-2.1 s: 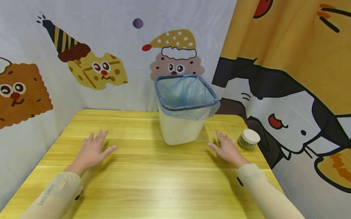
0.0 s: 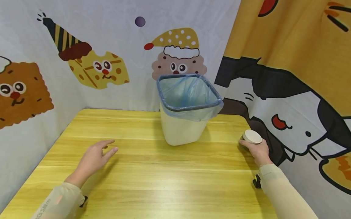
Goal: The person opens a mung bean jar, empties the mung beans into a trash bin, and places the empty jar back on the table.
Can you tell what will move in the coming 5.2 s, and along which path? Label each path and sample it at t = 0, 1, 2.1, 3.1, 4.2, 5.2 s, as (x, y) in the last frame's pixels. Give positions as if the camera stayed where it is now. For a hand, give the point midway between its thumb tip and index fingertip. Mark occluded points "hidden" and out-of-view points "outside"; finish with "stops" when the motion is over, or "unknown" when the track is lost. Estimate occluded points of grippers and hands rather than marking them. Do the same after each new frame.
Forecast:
small clear jar: (251, 141) (238, 146) (215, 153) (186, 151) (175, 164) (175, 170)
round white jar lid: (253, 136) (240, 141) (216, 147) (186, 144) (173, 154) (172, 158)
green mung beans: hidden hidden (213, 157) (184, 156) (174, 170) (176, 174)
left hand: (116, 145) (119, 146) (125, 148) (149, 144) (169, 147) (179, 154)
right hand: (253, 140) (238, 144) (213, 151) (183, 150) (172, 162) (174, 165)

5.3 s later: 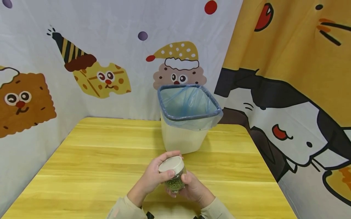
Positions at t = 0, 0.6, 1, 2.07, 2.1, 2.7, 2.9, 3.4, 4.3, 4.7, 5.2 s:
small clear jar: (174, 178) (174, 178) (174, 177) (174, 174) (174, 174) (176, 172) (175, 171) (176, 169) (175, 168) (175, 178) (176, 179)
green mung beans: (175, 182) (173, 184) (173, 183) (178, 176) (178, 176) (179, 175) (180, 174) (181, 171) (181, 171) (177, 184) (179, 186)
left hand: (179, 162) (178, 163) (178, 163) (177, 163) (177, 163) (177, 161) (176, 161) (176, 158) (174, 158) (171, 166) (173, 171)
right hand: (174, 175) (172, 176) (170, 176) (168, 174) (168, 174) (169, 170) (169, 169) (171, 166) (173, 165) (169, 179) (170, 180)

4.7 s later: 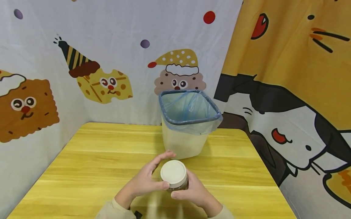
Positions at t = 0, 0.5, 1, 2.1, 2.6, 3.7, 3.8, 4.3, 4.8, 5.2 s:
small clear jar: (177, 181) (178, 182) (177, 179) (211, 164) (232, 160) (241, 162) (241, 161) (240, 162) (242, 149) (243, 130)
round white jar lid: (173, 172) (174, 174) (174, 172) (135, 164) (112, 160) (108, 157) stops
green mung beans: (179, 187) (180, 188) (181, 186) (211, 163) (232, 159) (241, 160) (241, 160) (240, 160) (242, 148) (243, 129)
left hand: (173, 169) (174, 173) (174, 172) (139, 164) (115, 160) (108, 158) (109, 157) (122, 147) (155, 132) (179, 125)
right hand: (171, 181) (171, 183) (172, 179) (208, 164) (229, 159) (237, 160) (238, 160) (236, 160) (239, 148) (240, 130)

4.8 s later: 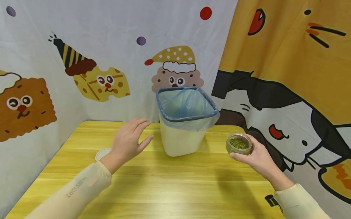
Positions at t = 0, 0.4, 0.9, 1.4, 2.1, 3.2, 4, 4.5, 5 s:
small clear jar: (239, 145) (240, 126) (238, 100) (222, 86) (209, 82) stops
green mung beans: (239, 144) (239, 126) (237, 100) (220, 87) (208, 84) stops
left hand: (152, 129) (176, 122) (179, 122) (178, 121) stops
right hand: (236, 144) (237, 126) (234, 101) (220, 87) (208, 84) stops

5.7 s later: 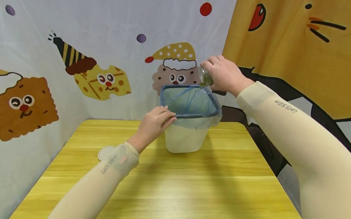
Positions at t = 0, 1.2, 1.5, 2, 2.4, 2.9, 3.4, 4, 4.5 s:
small clear jar: (206, 75) (203, 76) (199, 78) (195, 86) (195, 84) (197, 80) (225, 84) (235, 122) (226, 143)
left hand: (176, 118) (177, 118) (177, 118) (177, 118) (177, 118) (177, 118) (177, 118) (176, 117) (152, 122)
right hand: (207, 76) (202, 72) (195, 79) (191, 89) (191, 88) (193, 82) (226, 84) (233, 121) (225, 143)

